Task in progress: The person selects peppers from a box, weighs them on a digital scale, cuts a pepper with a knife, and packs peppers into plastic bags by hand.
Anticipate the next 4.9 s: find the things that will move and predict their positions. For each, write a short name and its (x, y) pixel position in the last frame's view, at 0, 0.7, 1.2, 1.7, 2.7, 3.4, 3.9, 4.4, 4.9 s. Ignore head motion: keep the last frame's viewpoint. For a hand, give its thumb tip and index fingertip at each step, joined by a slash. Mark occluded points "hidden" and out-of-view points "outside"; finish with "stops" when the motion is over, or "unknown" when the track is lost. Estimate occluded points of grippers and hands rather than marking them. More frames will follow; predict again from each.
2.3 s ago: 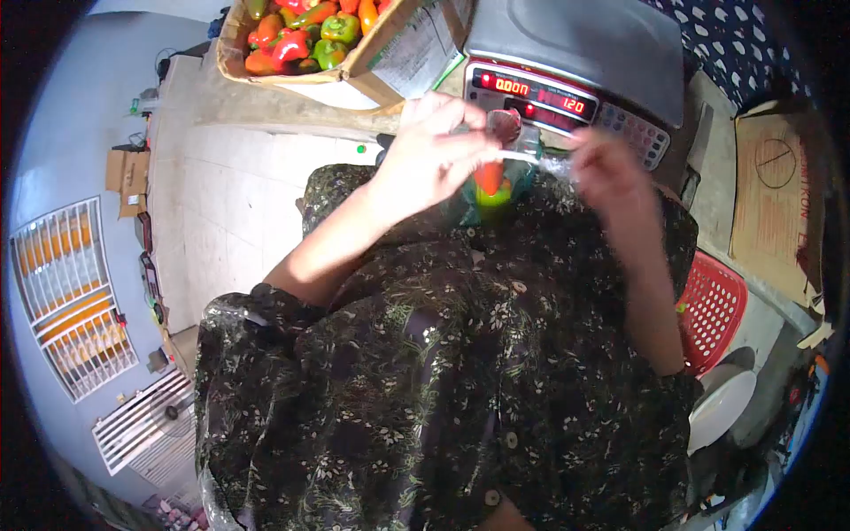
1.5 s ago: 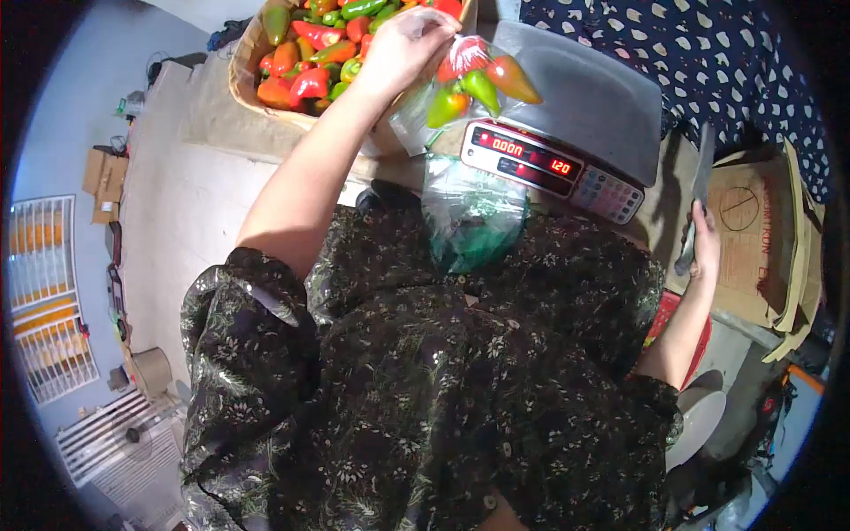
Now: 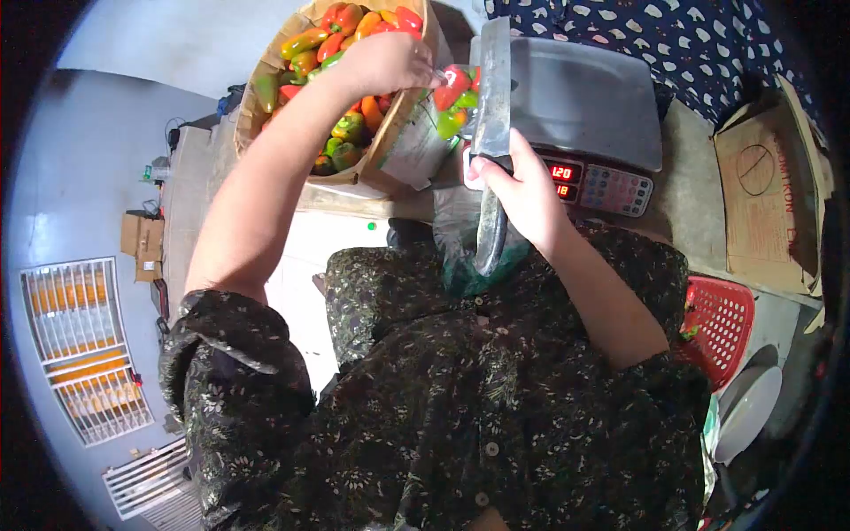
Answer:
small clear bag of peppers: (457, 101) (451, 107) (464, 83) (466, 81) (466, 81) (473, 93) (714, 266) (682, 324) (691, 321)
large knife with black handle: (493, 143) (480, 153) (462, 147) (445, 138) (570, 115) (571, 104) stops
scrap of clear plastic: hidden hidden hidden (399, 56) (365, 58) (401, 45) (400, 47) stops
left hand: (435, 80)/(424, 74) (437, 88)/(447, 57) (411, 58)/(412, 58) (414, 52)/(414, 65) (386, 58)/(351, 45) (407, 50)/(385, 33) (394, 65)/(388, 51) (389, 69)/(390, 63) (413, 73)/(398, 34)
right hand: (475, 163)/(480, 141) (463, 167)/(470, 134) (446, 163)/(473, 106) (436, 155)/(466, 89) (557, 112)/(563, 84) (477, 107)/(485, 68) (700, 251)/(702, 212) (698, 331)/(694, 332) (717, 243)/(714, 233)

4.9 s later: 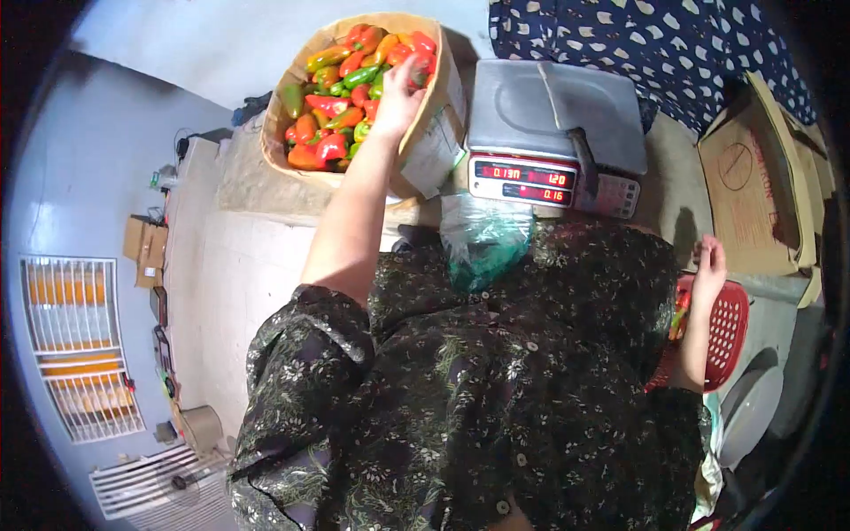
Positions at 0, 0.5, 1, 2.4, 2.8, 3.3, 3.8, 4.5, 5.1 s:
large knife with black handle: (568, 126) (568, 126) (579, 119) (662, 190) stops
scrap of clear plastic: (416, 73) (413, 73) (391, 71) (574, 238) (638, 234) (699, 232) stops
large red pepper: (327, 105) (327, 105) (327, 105) (327, 105) (327, 105) (324, 105) (377, 112) (496, 202) (500, 221)
left hand: (426, 94)/(415, 56) (429, 87)/(431, 70) (395, 73)/(390, 58) (532, 259)/(540, 251) (418, 195)/(422, 187) (322, 120)/(325, 92) (396, 136)/(358, 93) (508, 240)/(471, 172) (508, 258)/(469, 185)
right hand: (705, 246)/(702, 237) (566, 218)/(565, 212) (597, 160)/(607, 132) (605, 230)/(603, 220) (709, 196)/(735, 184) (620, 193)/(621, 172) (604, 196)/(599, 185) (599, 194)/(593, 187) (597, 193)/(590, 187)

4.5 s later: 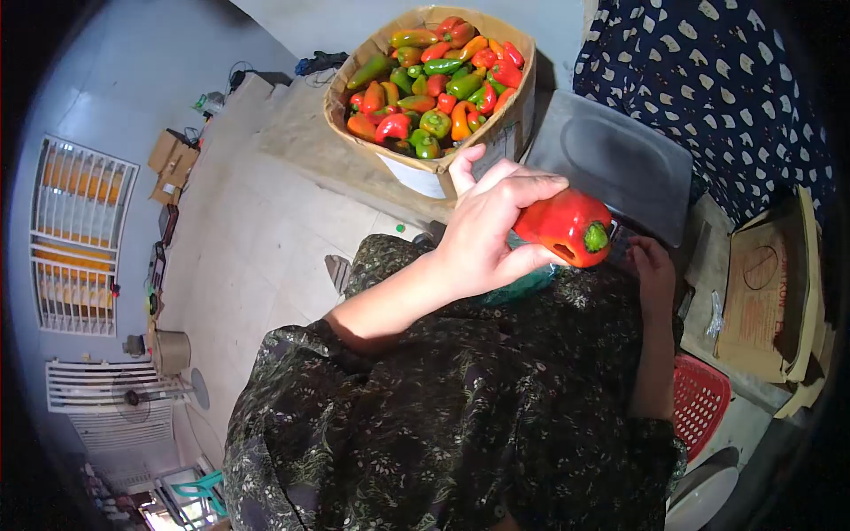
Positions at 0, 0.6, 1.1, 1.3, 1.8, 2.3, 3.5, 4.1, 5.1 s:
large red pepper: (563, 224) (560, 242) (561, 248) (558, 237) (585, 246) (587, 272) (591, 248) (584, 244) (581, 242)
left hand: (566, 261)/(556, 191) (563, 276)/(553, 201) (564, 283)/(553, 206) (564, 277)/(548, 202) (581, 277)/(579, 212) (575, 300)/(580, 248) (562, 264)/(571, 226) (559, 259)/(566, 215) (564, 253)/(578, 222)
right hand: (635, 250)/(632, 242) (634, 248)/(629, 241) (652, 244)/(646, 239) (697, 253)/(692, 251) (613, 270)/(643, 220) (579, 304)/(598, 243) (585, 282)/(607, 221) (592, 271)/(610, 233) (594, 267)/(605, 203)

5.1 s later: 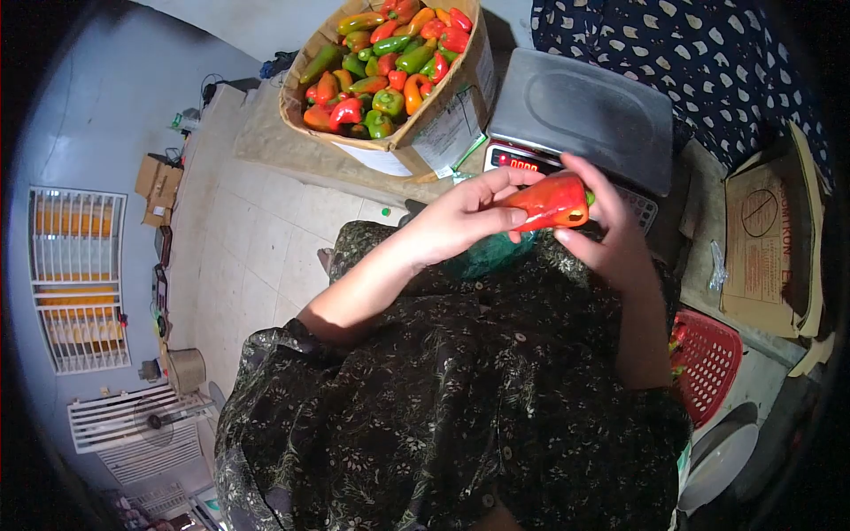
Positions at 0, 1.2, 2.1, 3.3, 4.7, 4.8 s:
large knife with black handle: hidden (665, 195) (684, 237) (711, 206) (791, 276) (816, 284)
large red pepper: (547, 203) (618, 194) (734, 226) (689, 247) (672, 248) (669, 243)
cut red pepper top with stem: hidden hidden hidden (708, 233) (779, 225) (780, 240)
left hand: (527, 218)/(544, 181) (595, 180)/(614, 200) (725, 215)/(722, 214) (695, 220)/(698, 245) (665, 240)/(675, 233) (664, 235)/(671, 224)
right hand: (569, 230)/(571, 156) (671, 267)/(695, 242) (693, 296)/(710, 285) (727, 302)/(716, 291) (802, 280)/(772, 272) unknown

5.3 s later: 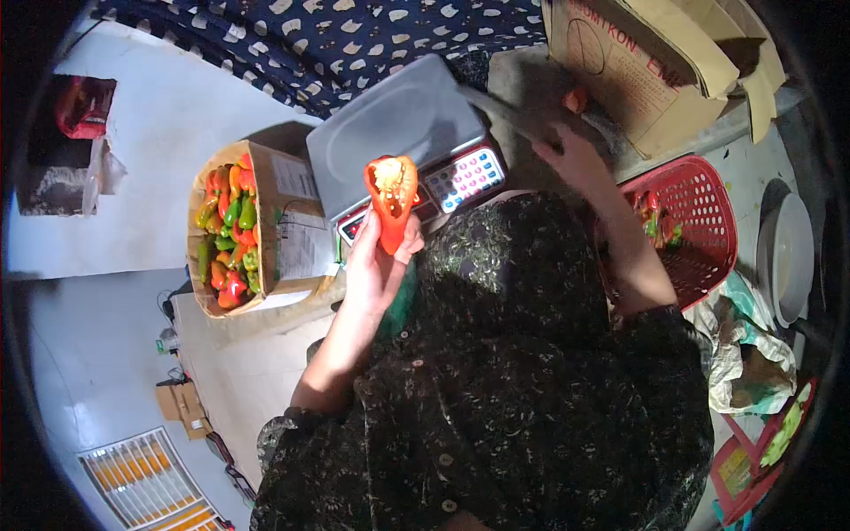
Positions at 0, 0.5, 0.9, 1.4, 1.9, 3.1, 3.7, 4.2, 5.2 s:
large knife with black handle: (529, 127) (549, 124) (539, 136) stops
large red pepper: (392, 199) (390, 201) (382, 220) (361, 261) (368, 230) hidden hidden hidden hidden
cut red pepper top with stem: (575, 100) (575, 100) (550, 76) (476, 22) hidden hidden hidden hidden hidden
left hand: (372, 214)/(399, 198) (364, 213)/(396, 205) (350, 235)/(384, 205) (324, 269)/(379, 235) (343, 235)/(387, 225) outside (215, 520)/(233, 512) (384, 297)/(391, 292) (379, 286)/(368, 266)
right hand: (537, 142)/(551, 122) (561, 131)/(574, 112) (558, 100)/(560, 82) (507, 37)/outside (463, 156)/(451, 101) (569, 122)/(581, 120) unknown

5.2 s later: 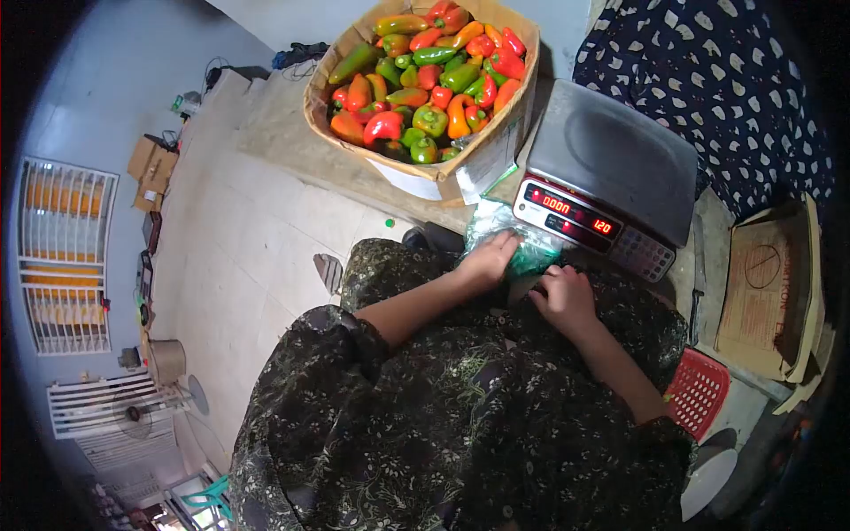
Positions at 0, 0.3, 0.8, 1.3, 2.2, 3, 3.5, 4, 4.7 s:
short light green pepper: (461, 77) (461, 77) (469, 67) (627, 155) (617, 168) stops
slender dark green pepper: (436, 54) (436, 54) (436, 54) (436, 54) (436, 54) (443, 50) (546, 99) (682, 182) (655, 174)
long olive green pepper: (352, 64) (352, 64) (352, 64) (352, 64) (360, 56) (383, 58) stops
left hand: (513, 262)/(521, 237) (513, 230)/(525, 213) (468, 81)/(450, 57) (624, 164)/(633, 144) (370, 70)/(346, 60) (445, 70)/(435, 41) (547, 91)/(541, 88) (490, 28)/(489, 20) (445, 81)/(431, 66)
right hand: (534, 297)/(545, 289) (527, 294)/(537, 284) (512, 296)/(515, 280) (510, 303)/(511, 289) (509, 309)/(513, 299) (509, 314)/(514, 302) (560, 232)/(543, 217) (670, 192)/(690, 176) (659, 179)/(675, 165)

